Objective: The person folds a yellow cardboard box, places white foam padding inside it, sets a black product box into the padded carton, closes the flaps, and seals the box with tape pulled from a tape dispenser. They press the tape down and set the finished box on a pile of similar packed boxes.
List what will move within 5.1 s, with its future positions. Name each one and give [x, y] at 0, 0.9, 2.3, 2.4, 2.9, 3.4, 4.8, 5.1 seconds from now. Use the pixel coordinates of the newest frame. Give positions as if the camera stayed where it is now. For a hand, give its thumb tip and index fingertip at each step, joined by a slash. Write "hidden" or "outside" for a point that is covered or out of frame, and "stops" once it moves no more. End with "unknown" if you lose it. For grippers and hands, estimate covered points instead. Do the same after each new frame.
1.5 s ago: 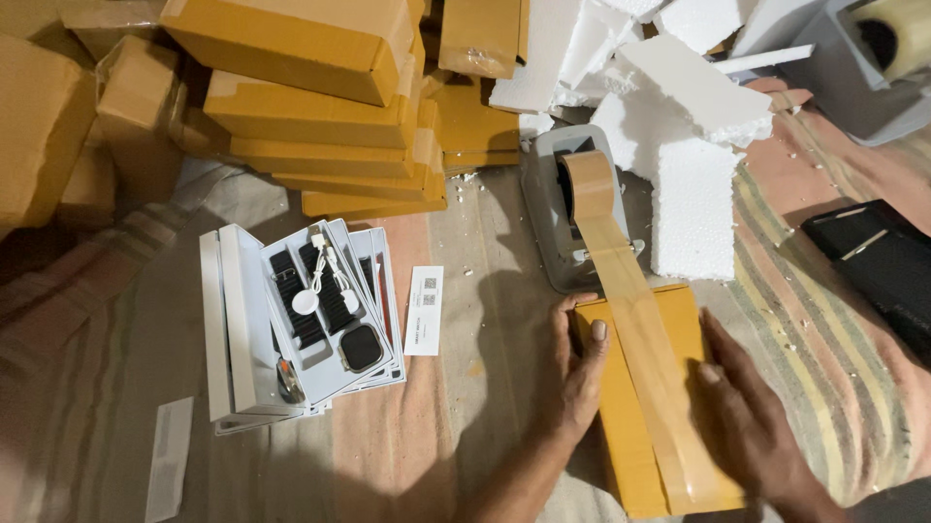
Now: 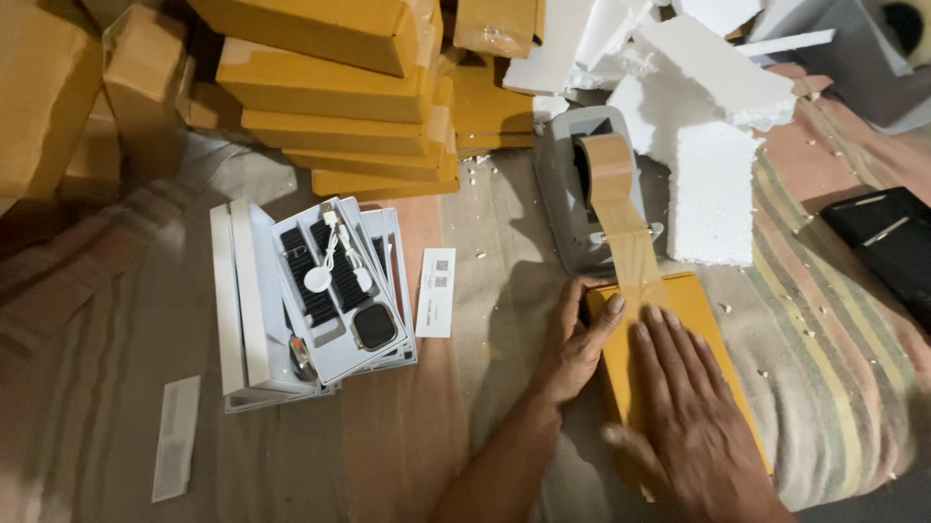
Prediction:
yellow cardboard box: [678, 385] [686, 385] [658, 404] [654, 408] [717, 361] [768, 409] [739, 381] [710, 382]
strip of brown packing tape: [655, 341] [676, 361] [651, 396] [651, 396] [703, 363] [731, 403] hidden hidden
left hand: [617, 299]/[612, 290] [639, 246]/[630, 248] [619, 266]/[614, 281] [633, 260]/[636, 277] [806, 379]/[828, 333] [781, 399]/[790, 357] [878, 464]/[778, 353] [790, 400]/[684, 330]
right hand: [608, 431]/[651, 332] [687, 368]/[686, 370] [654, 392]/[662, 381] [658, 405]/[672, 379] [665, 392]/[670, 349] [737, 408]/[767, 356] [846, 402]/[737, 341] [728, 317]/[696, 307]

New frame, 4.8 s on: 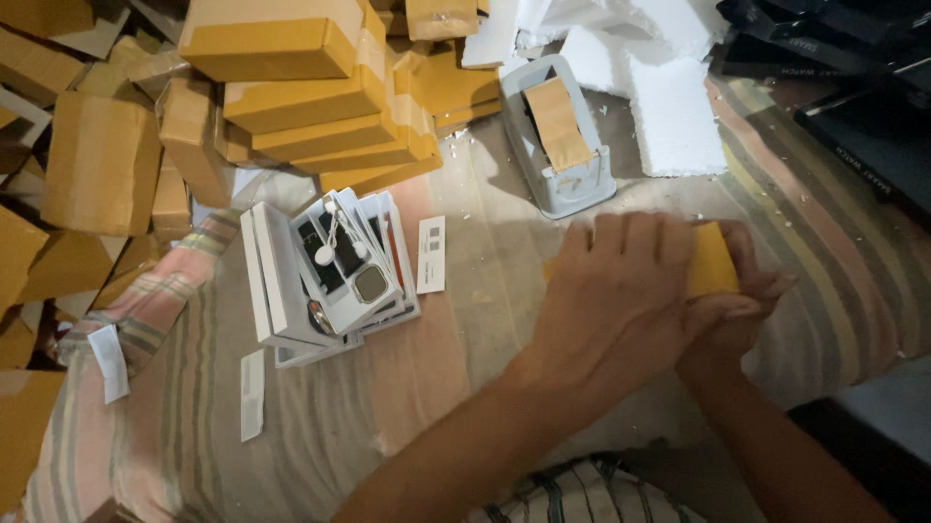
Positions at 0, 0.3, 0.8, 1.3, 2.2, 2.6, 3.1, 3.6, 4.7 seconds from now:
yellow cardboard box: [662, 269] [634, 274] [618, 289] [617, 282] [619, 280] [614, 282] stops
strip of brown packing tape: hidden hidden [582, 295] [656, 272] [607, 277] [602, 282] [603, 279] [593, 279] [611, 282]
left hand: [758, 308]/[667, 230] [664, 264]/[601, 232] [511, 258]/[526, 276] [520, 247]/[529, 266] [573, 228]/[564, 242] [577, 234]/[571, 244] [569, 238]/[558, 245] [559, 232]/[554, 242] [561, 269]/[515, 254]
right hand: [771, 271]/[685, 240] [643, 214]/[636, 216] [586, 256]/[611, 214] [541, 279]/[551, 228] [617, 228]/[636, 235] [605, 236]/[620, 232] [607, 242]/[634, 233] [602, 240]/[617, 233] [658, 249]/[695, 194]

